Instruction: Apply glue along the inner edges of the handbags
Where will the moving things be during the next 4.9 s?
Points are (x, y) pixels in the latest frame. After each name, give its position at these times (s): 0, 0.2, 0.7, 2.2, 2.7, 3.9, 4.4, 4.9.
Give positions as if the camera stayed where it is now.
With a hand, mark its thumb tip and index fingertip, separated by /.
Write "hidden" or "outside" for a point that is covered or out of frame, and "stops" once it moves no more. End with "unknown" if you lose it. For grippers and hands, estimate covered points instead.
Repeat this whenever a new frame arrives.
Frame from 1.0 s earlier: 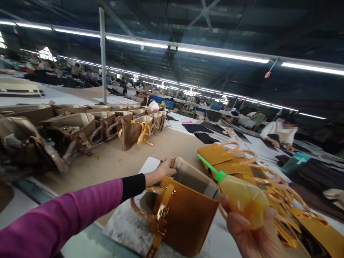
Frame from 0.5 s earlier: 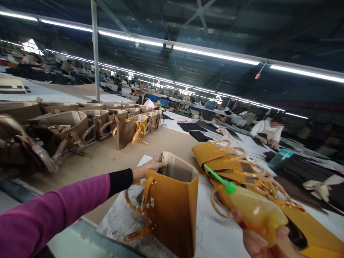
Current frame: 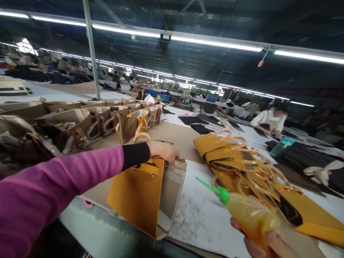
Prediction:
glue bottle with green nozzle: (250, 215) (244, 211) (236, 207) (222, 221) (227, 216) (218, 196) (225, 200) (216, 200)
mustard yellow handbag: (146, 192) (147, 204) (148, 208) (144, 204) (145, 206) (156, 185) stops
left hand: (173, 166)/(174, 165) (175, 175)/(178, 175) (175, 177)/(177, 178) (171, 188)/(171, 182) (174, 188)/(172, 182) (177, 162)/(178, 165) stops
right hand: (264, 215)/(252, 200) (262, 199)/(242, 184) (238, 219)/(241, 207) (226, 224)/(221, 214) (230, 219)/(225, 207) (222, 201)/(218, 190) (225, 204)/(222, 192) (219, 204)/(216, 192)

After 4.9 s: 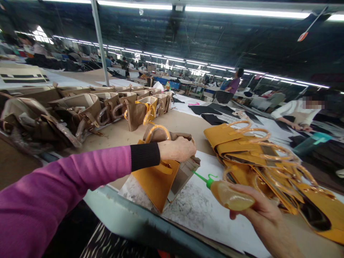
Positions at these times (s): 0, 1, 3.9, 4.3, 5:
glue bottle with green nozzle: (230, 196) (222, 208) (209, 210) (199, 203) (197, 205)
mustard yellow handbag: (162, 174) (163, 178) (146, 176) (145, 177) (144, 180)
left hand: (185, 153)/(186, 157) (185, 156)/(184, 162) (152, 170)/(157, 169) (149, 181)/(158, 173) (149, 180)/(158, 174)
right hand: (234, 200)/(231, 187) (226, 211)/(222, 199) (211, 213)/(208, 202) (198, 207)/(196, 192) (197, 209)/(194, 194)

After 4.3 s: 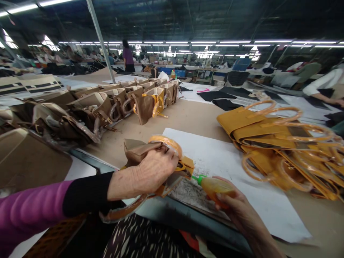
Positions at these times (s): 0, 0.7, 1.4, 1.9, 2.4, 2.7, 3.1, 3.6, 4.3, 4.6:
glue bottle with green nozzle: (217, 189) (215, 191) (210, 199) (209, 210) (206, 218) (208, 213) (207, 221) (205, 224) (211, 215) (210, 208)
left hand: (165, 169)/(173, 162) (164, 168)/(173, 162) (164, 170)/(174, 164) (164, 170)/(173, 166) (163, 172)/(171, 167) stops
right hand: (216, 192)/(213, 179) (216, 194)/(211, 181) (213, 204)/(203, 189) (211, 216)/(202, 197) (208, 225)/(197, 202) (210, 219)/(204, 202) (212, 223)/(202, 206) (210, 228)/(197, 208) (211, 218)/(202, 200) (210, 214)/(204, 196)

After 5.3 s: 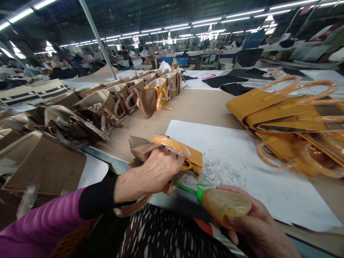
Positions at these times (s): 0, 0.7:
glue bottle with green nozzle: (225, 205) (224, 189)
right hand: (226, 215)/(214, 191) (224, 192)/(219, 179)

